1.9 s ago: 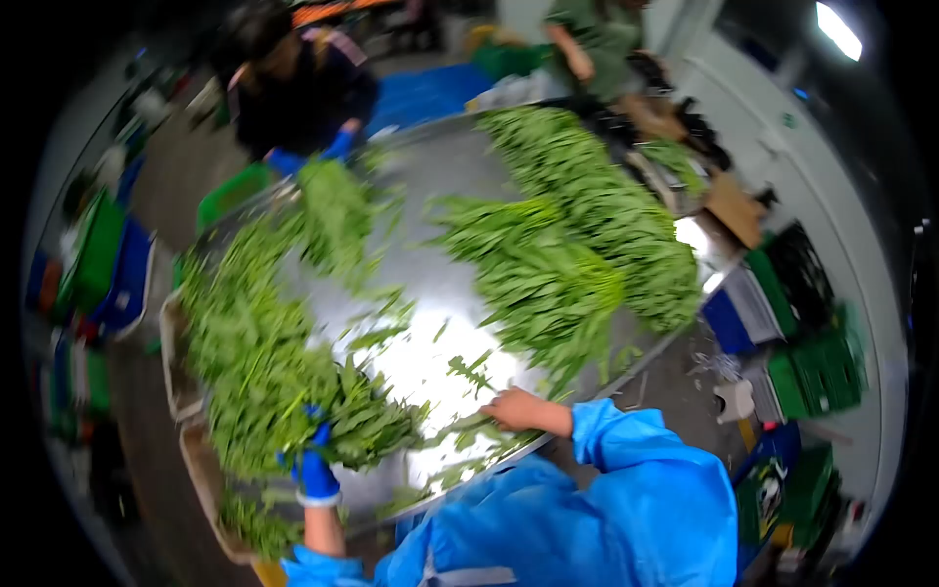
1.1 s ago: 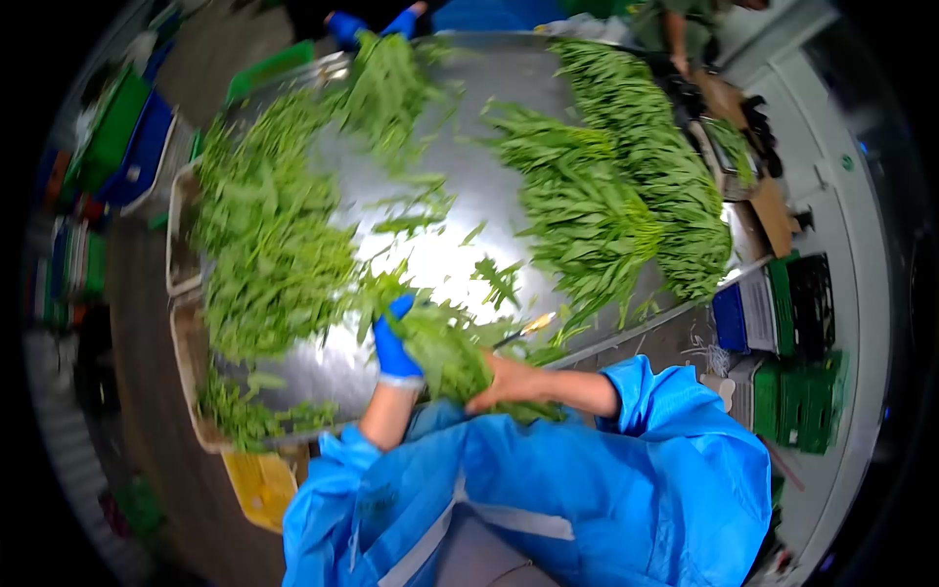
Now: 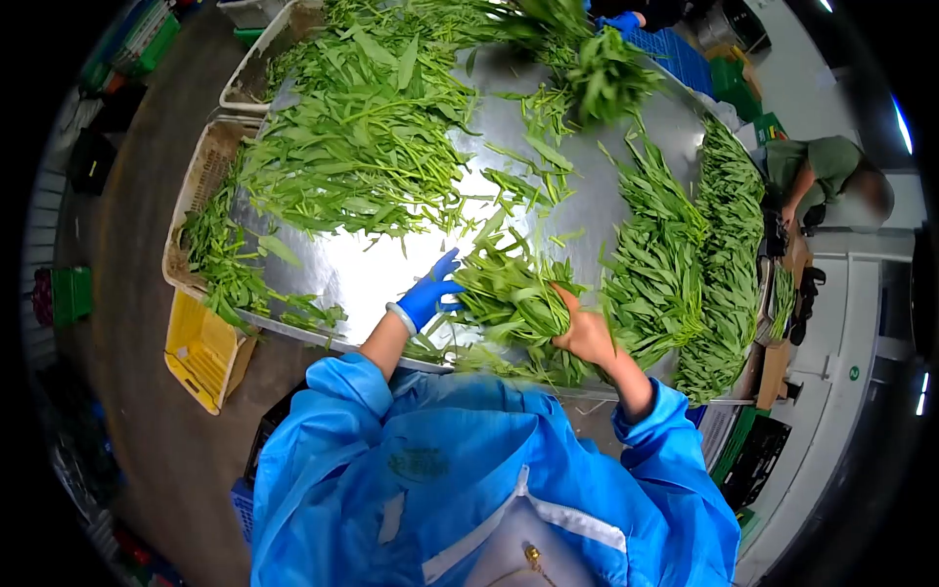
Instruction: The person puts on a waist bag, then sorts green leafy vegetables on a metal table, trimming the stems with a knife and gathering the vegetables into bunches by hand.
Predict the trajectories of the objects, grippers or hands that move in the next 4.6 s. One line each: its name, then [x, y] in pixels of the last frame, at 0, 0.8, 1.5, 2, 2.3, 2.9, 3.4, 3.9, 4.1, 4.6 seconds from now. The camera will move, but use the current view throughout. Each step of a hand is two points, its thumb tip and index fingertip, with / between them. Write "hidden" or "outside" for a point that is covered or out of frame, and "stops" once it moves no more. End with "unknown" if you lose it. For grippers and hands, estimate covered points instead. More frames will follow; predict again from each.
bunch of leafy green vegetables: [521, 298] [556, 314] [549, 335] [547, 316] [560, 302] [553, 314] [553, 297] [559, 323] [559, 327] [572, 329]
left hand: [458, 278]/[459, 255] [393, 227]/[397, 214] [518, 307]/[548, 286] [485, 289]/[492, 259] [472, 253]/[469, 217] [494, 281]/[512, 263] [500, 298]/[505, 273] [482, 274]/[486, 260] [457, 243]/[460, 233] [510, 314]/[505, 301]
right hand: [557, 338]/[558, 292] [626, 362]/[612, 308] [606, 353]/[580, 316] [593, 366]/[598, 302] [602, 360]/[618, 302] [576, 370]/[595, 311] [581, 366]/[606, 312] [585, 382]/[583, 348] [590, 388]/[583, 355] [599, 395]/[595, 350]

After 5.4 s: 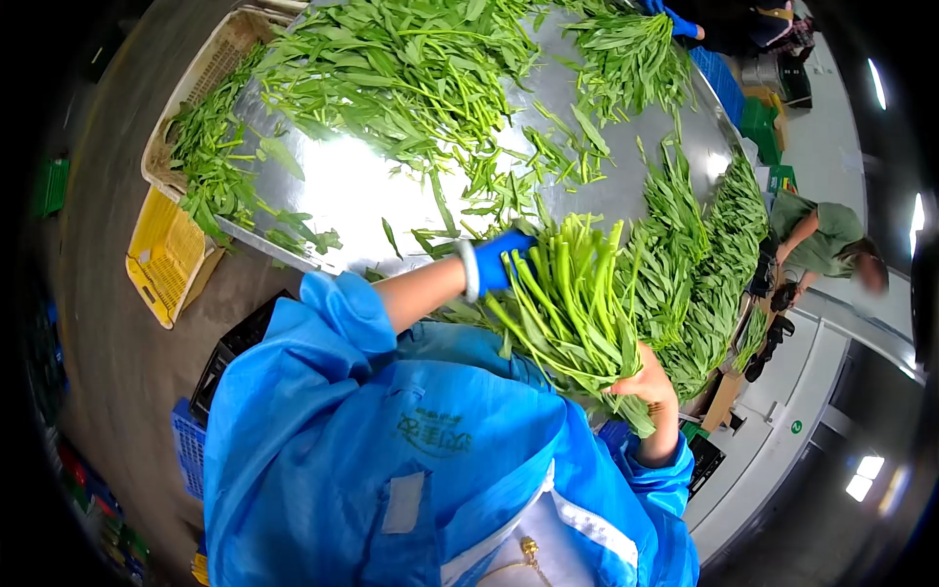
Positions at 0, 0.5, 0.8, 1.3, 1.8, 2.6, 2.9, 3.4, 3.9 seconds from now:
bunch of leafy green vegetables: [580, 316] [560, 309] [568, 300] [570, 326] [573, 332] [580, 341] [578, 340] stops
left hand: [542, 267]/[558, 254] [474, 173]/[488, 171] [514, 261]/[518, 255] [551, 279]/[554, 261] [530, 247]/[542, 228] [551, 300]/[561, 286] [563, 322]/[579, 309] [547, 283]/[562, 268] [548, 307]/[567, 282]
right hand: [606, 395]/[601, 338] [619, 375]/[614, 318] [629, 358]/[618, 315] [624, 371]/[610, 335] [623, 372]/[604, 343] [618, 367]/[598, 338] [616, 364]/[597, 334] stops

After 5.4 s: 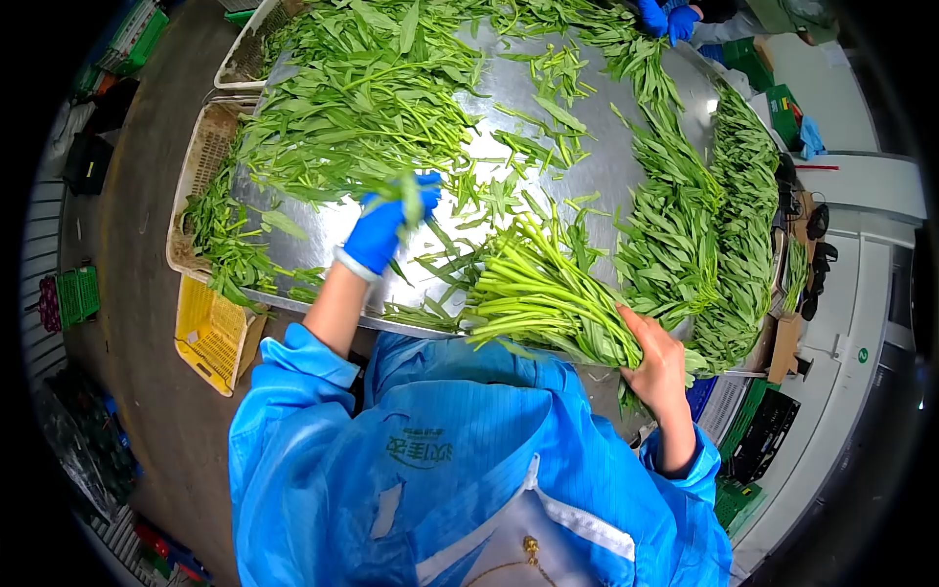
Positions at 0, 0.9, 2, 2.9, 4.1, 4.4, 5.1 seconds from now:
bunch of leafy green vegetables: [560, 301] [588, 306] [577, 321] [607, 307] [587, 305] [597, 321] [583, 322]
left hand: [425, 195]/[434, 176] [449, 195]/[454, 188] [520, 275]/[533, 261] [453, 243]/[453, 204] [535, 312]/[551, 296] [420, 192]/[432, 193] [437, 179]/[447, 172]
right hand: [621, 364]/[621, 305] [607, 375]/[606, 332] [607, 391]/[595, 341] [618, 379]/[601, 344] [611, 369]/[588, 340] [610, 370]/[586, 337] [608, 381]/[586, 339]

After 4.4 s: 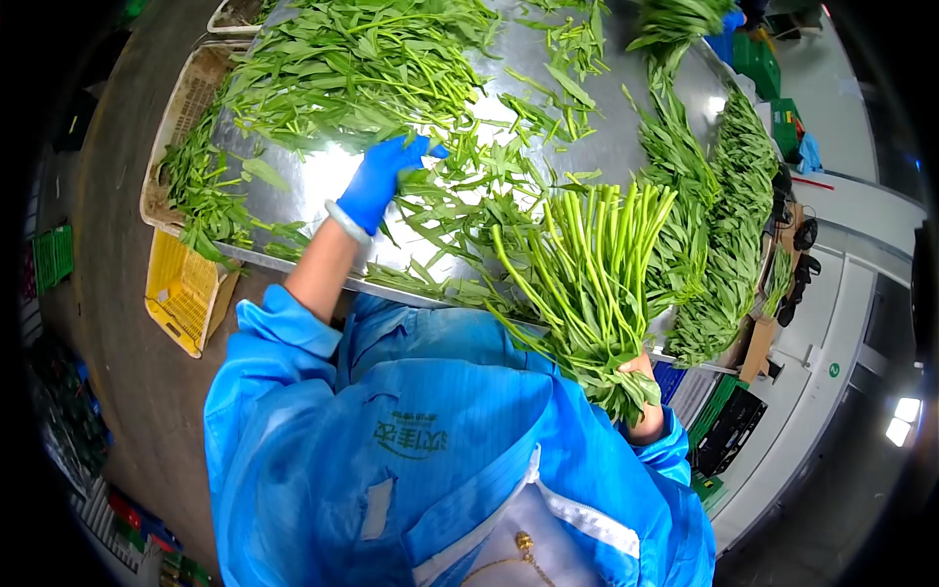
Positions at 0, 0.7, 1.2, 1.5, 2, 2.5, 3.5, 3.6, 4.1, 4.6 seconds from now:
bunch of leafy green vegetables: [597, 301] [583, 300] [555, 300] [553, 286] [607, 251] [517, 217] [527, 166] [521, 159] [508, 181] [510, 185]
left hand: [428, 144]/[439, 147] [450, 132]/[461, 125] [500, 140]/[513, 124] [526, 187]/[540, 189] [432, 184]/[425, 197] [511, 191]/[534, 169] [541, 197]/[585, 182] [536, 224]/[573, 222] [465, 227]/[478, 237] [491, 243]/[498, 242]
right hand: [608, 354]/[583, 317] [606, 365]/[583, 319] [596, 376]/[570, 321] [599, 361]/[569, 301] [625, 317]/[612, 277] [525, 302]/[553, 234] [657, 239]/[639, 222] [605, 251]/[581, 225] [492, 250]/[477, 247] [498, 256]/[487, 254]

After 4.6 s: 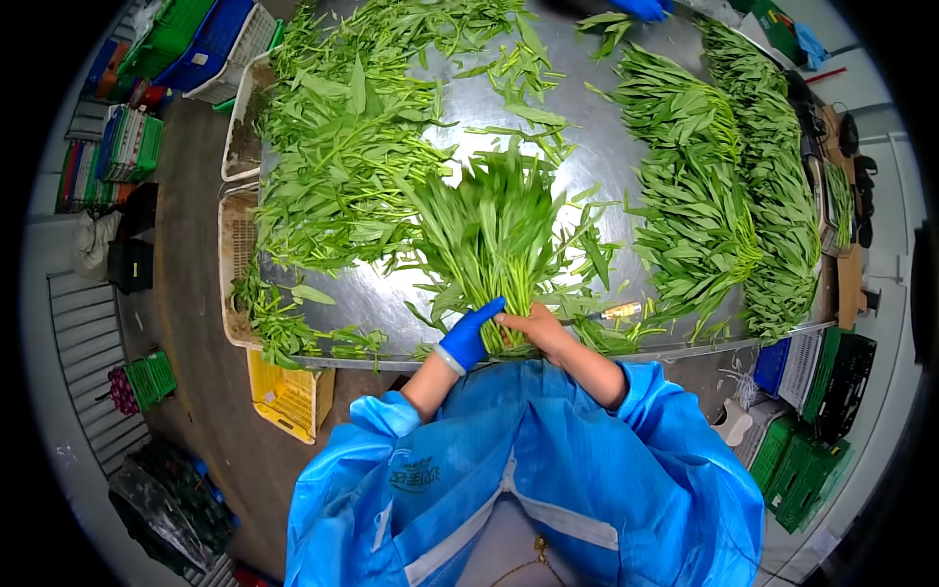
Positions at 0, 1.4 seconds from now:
left hand: [495, 305]/[507, 299] [524, 314]/[525, 297]
right hand: [497, 318]/[494, 316] [520, 264]/[519, 265]

